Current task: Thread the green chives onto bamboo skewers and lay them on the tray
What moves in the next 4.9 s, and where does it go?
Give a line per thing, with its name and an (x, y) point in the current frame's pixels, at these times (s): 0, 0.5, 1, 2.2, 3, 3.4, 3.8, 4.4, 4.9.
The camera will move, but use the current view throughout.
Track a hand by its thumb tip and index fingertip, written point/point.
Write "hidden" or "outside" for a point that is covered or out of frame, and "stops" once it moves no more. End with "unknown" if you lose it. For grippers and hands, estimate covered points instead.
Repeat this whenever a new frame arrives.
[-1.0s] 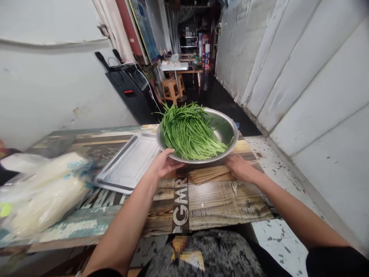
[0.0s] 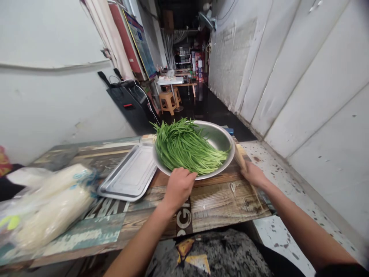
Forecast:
bundle of bamboo skewers: (242, 161) (241, 169) (248, 180) (251, 182) (251, 185) (250, 188) (250, 189) (252, 191) (252, 191)
pile of green chives: (186, 148) (189, 156) stops
left hand: (193, 178)/(195, 178) (235, 178)/(234, 175) (252, 194)/(260, 183) (248, 185)/(247, 172) (243, 179)/(250, 171) (240, 181)/(249, 173) stops
right hand: (243, 171)/(243, 169) (235, 172)/(240, 168) (259, 196)/(256, 199) (263, 180)/(256, 177) (256, 182)/(256, 185) (256, 196)/(263, 204) (255, 206)/(266, 216) (262, 212)/(266, 219) (267, 226)/(264, 225)

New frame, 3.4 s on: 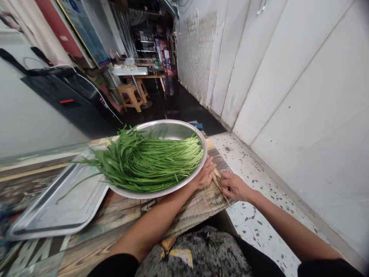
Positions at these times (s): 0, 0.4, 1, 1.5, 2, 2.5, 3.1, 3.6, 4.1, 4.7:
round steel bowl: (156, 159) (156, 159) (156, 159) (156, 159) (156, 159) (156, 159) (156, 159) (165, 156) (153, 158) (151, 159)
bundle of bamboo skewers: (218, 180) (218, 182) (220, 184) (221, 184) (220, 180) (219, 180) (204, 174) stops
pile of green chives: (147, 161) (147, 161) (147, 161) (147, 161) (147, 161) (147, 161) (150, 158) (157, 159) (145, 162) (135, 164)
left hand: (210, 175)/(217, 166) (209, 174)/(216, 166) (209, 172)/(216, 166) (210, 173)/(216, 165) (209, 176)/(217, 166) (213, 194)/(218, 177) (186, 165)/(188, 153) (169, 185)/(174, 149) (181, 168)/(169, 144) (188, 148)/(188, 148)
right hand: (222, 187)/(228, 193) (221, 196)/(231, 204) (228, 200)/(231, 206) (233, 211)/(230, 211) (227, 174)/(225, 169) (222, 168)/(222, 168) (220, 166)/(222, 169) (222, 165)/(223, 168) (222, 164)/(224, 166) (201, 134)/(201, 136)

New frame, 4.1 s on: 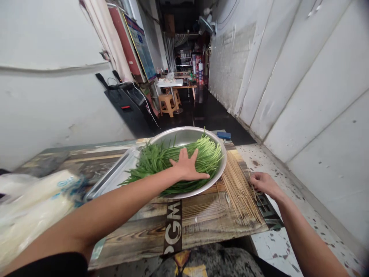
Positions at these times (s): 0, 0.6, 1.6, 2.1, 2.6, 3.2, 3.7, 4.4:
pile of green chives: (176, 164) (168, 164) stops
single bamboo skewer: hidden (236, 127) (230, 155) (224, 156) (222, 153) stops
left hand: (208, 177)/(198, 151) (217, 157)/(216, 157) (214, 149)/(216, 147) (215, 148)/(215, 149) (214, 148)/(214, 146) (213, 148)/(214, 147) (214, 150)/(215, 149) (217, 150)/(220, 151)
right hand: (252, 180)/(254, 183) (233, 145)/(232, 147) (236, 166)/(231, 156) (232, 167)/(224, 159) (230, 165)/(223, 156) (228, 164)/(221, 155) (228, 165)/(221, 157) (225, 158)/(219, 157)

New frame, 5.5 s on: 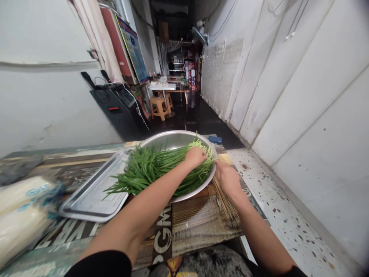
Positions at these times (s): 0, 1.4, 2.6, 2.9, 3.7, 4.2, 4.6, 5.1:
left hand: (207, 158)/(207, 159) (203, 153)/(206, 149) (203, 153)/(205, 151) (203, 158)/(204, 156) (203, 151)/(205, 152) (204, 151)/(205, 151) (204, 151)/(205, 151) (207, 154)/(209, 153)

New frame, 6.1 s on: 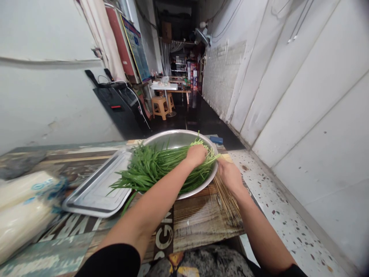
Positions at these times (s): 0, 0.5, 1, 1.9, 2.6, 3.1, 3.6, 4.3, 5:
left hand: (204, 157)/(207, 157) (203, 154)/(206, 154) (206, 151)/(207, 152) stops

